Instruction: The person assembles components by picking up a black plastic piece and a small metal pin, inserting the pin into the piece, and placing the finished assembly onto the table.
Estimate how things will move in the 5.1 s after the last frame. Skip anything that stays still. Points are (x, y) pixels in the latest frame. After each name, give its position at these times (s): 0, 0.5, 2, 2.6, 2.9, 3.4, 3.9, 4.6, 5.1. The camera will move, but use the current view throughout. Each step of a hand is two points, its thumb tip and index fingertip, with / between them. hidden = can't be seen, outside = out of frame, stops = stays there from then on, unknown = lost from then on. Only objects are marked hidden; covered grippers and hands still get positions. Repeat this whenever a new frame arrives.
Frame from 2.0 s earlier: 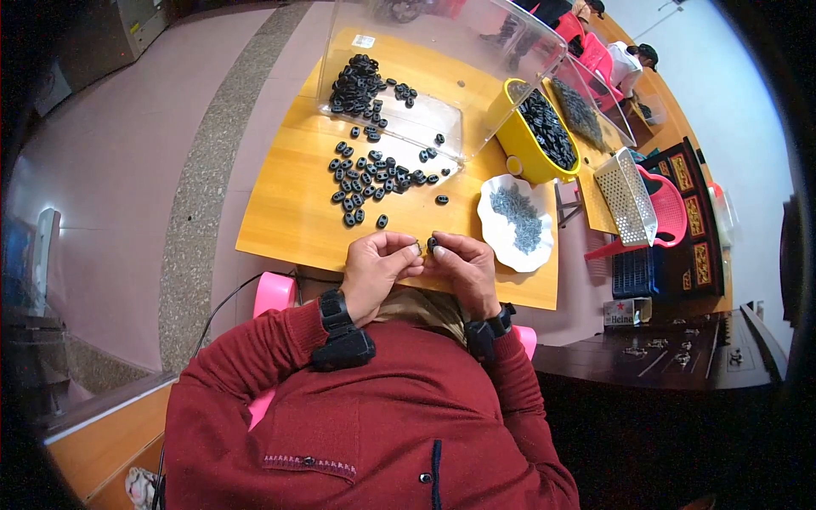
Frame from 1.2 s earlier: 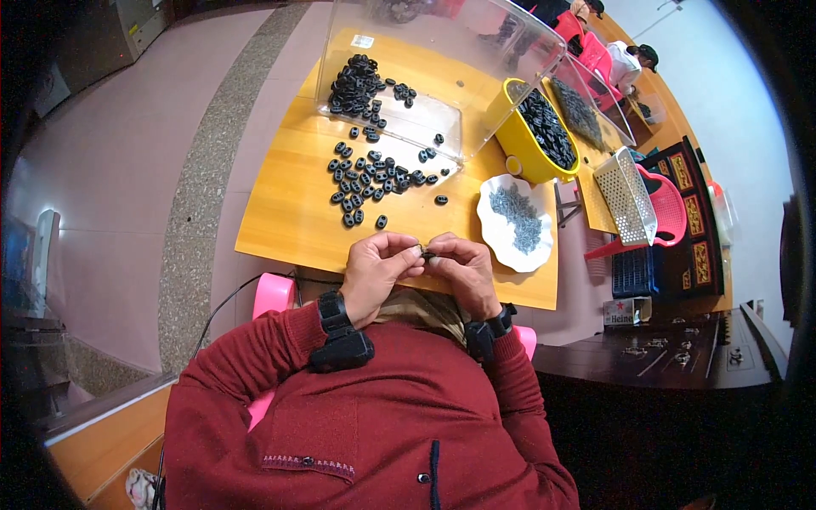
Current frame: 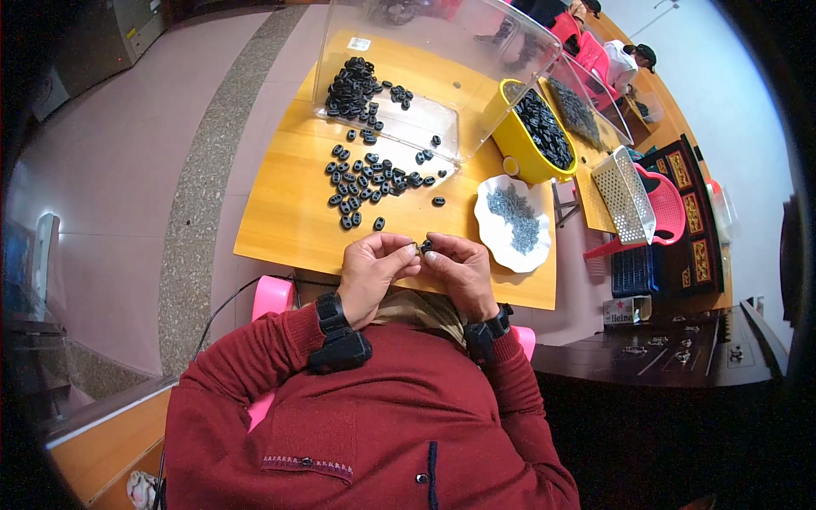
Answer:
black oval plastic housing: (427, 245) (431, 246) (427, 252) (429, 259) (431, 252) (545, 174) (552, 158) hidden hidden
left hand: (411, 248)/(411, 244) (411, 248)/(412, 245) (417, 253)/(417, 249) (424, 264)/(424, 258) (424, 258)/(426, 256) (419, 259)/(419, 257) stops
right hand: (432, 256)/(428, 238) (436, 254)/(431, 238) (432, 260)/(427, 243) (436, 268)/(428, 255) (438, 263)/(430, 247) (547, 177)/(542, 168) (557, 162)/(555, 154) (507, 235)/(507, 226) (451, 203)/(450, 191)

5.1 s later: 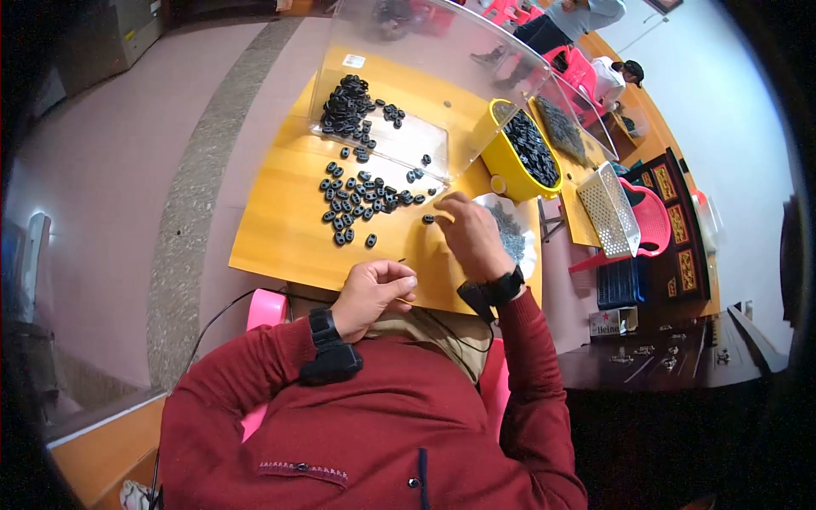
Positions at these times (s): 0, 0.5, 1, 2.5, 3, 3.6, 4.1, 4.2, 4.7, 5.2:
black oval plastic housing: (418, 199) (419, 202) (394, 222) (394, 222) (394, 222) hidden hidden hidden hidden hidden
right hand: (440, 220)/(439, 209) (424, 208)/(424, 200) (408, 202)/(410, 196) (409, 202)/(401, 193) (407, 203)/(404, 196) (391, 217)/(394, 214) (390, 216)/(390, 214) (389, 216)/(390, 214) (390, 219)/(388, 209) (412, 273)/(403, 267)

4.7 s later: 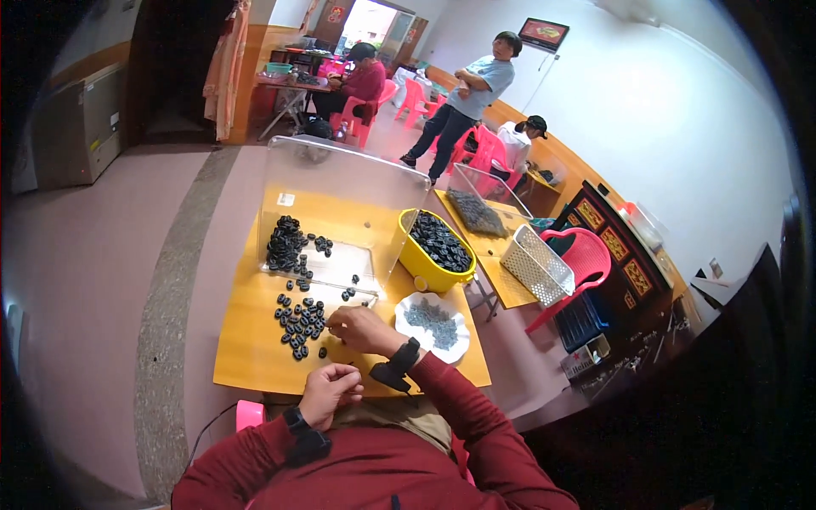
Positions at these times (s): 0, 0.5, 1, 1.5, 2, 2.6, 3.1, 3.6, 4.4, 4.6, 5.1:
small black plastic insert: hidden (355, 372) (359, 374) (360, 375) (365, 381) stops
right hand: (334, 332)/(331, 324) (359, 371)/(352, 368) (366, 373)/(356, 371) (367, 375)/(359, 375) (372, 379)/(363, 376) (375, 382)/(368, 377) (386, 383)/(376, 379) (431, 330)/(431, 324) (428, 331)/(425, 329) (428, 335)/(425, 334) (430, 338)/(427, 336)

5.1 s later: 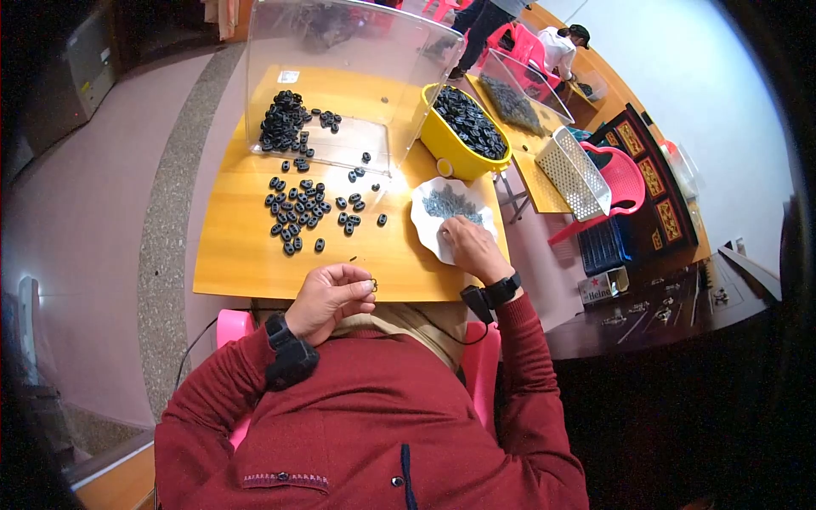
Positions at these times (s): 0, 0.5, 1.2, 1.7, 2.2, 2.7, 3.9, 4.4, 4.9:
small black plastic insert: (375, 286) (375, 284) (375, 283) (372, 286) (373, 269) (374, 270) (377, 270) (371, 269) (370, 268)
left hand: (367, 283)/(369, 280) (367, 283)/(369, 279) (368, 281)/(369, 277) (366, 286)/(368, 282) (365, 270)/(368, 265) stops
right hand: (453, 234)/(450, 232) (452, 236)/(451, 236) (457, 239)/(453, 240) (453, 232)/(452, 228) (395, 262)/(391, 261) (387, 268)/(383, 267) (386, 270)/(379, 268) (392, 262)/(388, 258) (392, 220)/(395, 217)

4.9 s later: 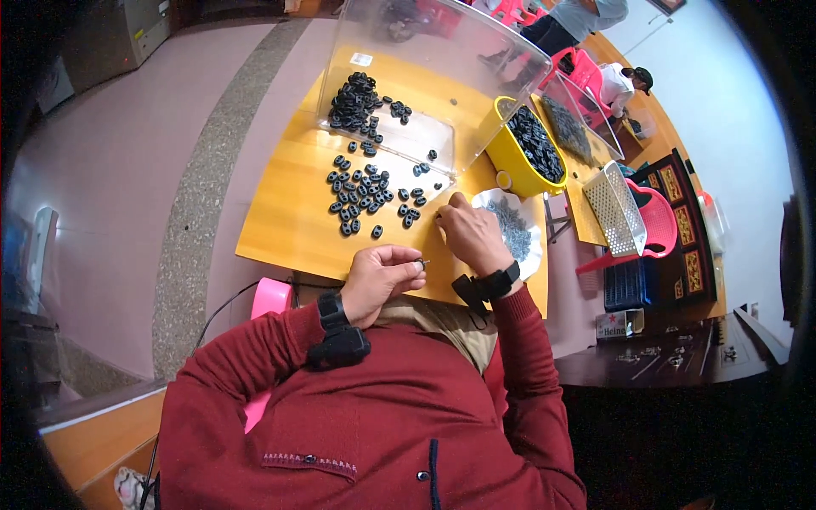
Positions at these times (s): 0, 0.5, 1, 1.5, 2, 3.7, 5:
black oval plastic housing: (439, 217) (433, 226) (426, 248) (425, 252) (427, 253) (427, 269) (425, 267)
right hand: (447, 221)/(449, 219) (436, 235)/(437, 221) (433, 255)/(429, 241) (429, 262)/(425, 246) (430, 264)/(427, 246) (431, 278)/(424, 260) (424, 279)/(419, 257)

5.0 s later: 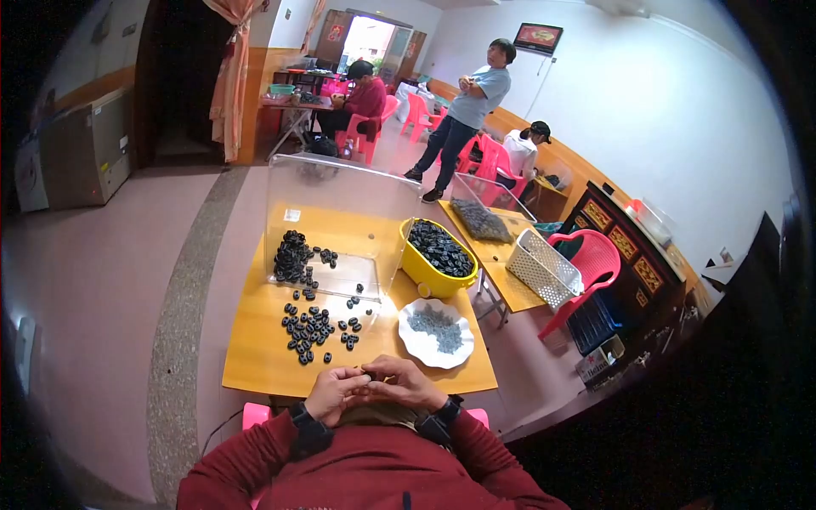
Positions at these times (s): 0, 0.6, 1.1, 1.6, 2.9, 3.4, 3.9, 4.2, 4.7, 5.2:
black oval plastic housing: (372, 376) (368, 375) hidden hidden (433, 265) hidden hidden hidden hidden hidden
black oval plastic housing: (349, 303) (349, 303) (349, 303) (349, 303) (349, 303) (349, 303) (348, 317) (343, 322) hidden hidden
black oval plastic housing: (356, 300) (356, 300) (356, 300) (356, 300) (356, 300) (356, 300) (354, 313) (349, 321) hidden hidden
left hand: (363, 377)/(366, 378) (362, 376)/(364, 376) (361, 379)/(367, 378) (363, 375)/(368, 376) (368, 381)/(373, 382) (373, 381)/(379, 383) stops
right hand: (373, 385)/(365, 369) (371, 384)/(363, 369) (374, 391)/(364, 373) (382, 369)/(379, 355) (437, 273)/(435, 267) (374, 308)/(372, 301) (364, 314)/(360, 309) (358, 316)/(353, 310) (317, 298)/(316, 293) (326, 314)/(324, 308)

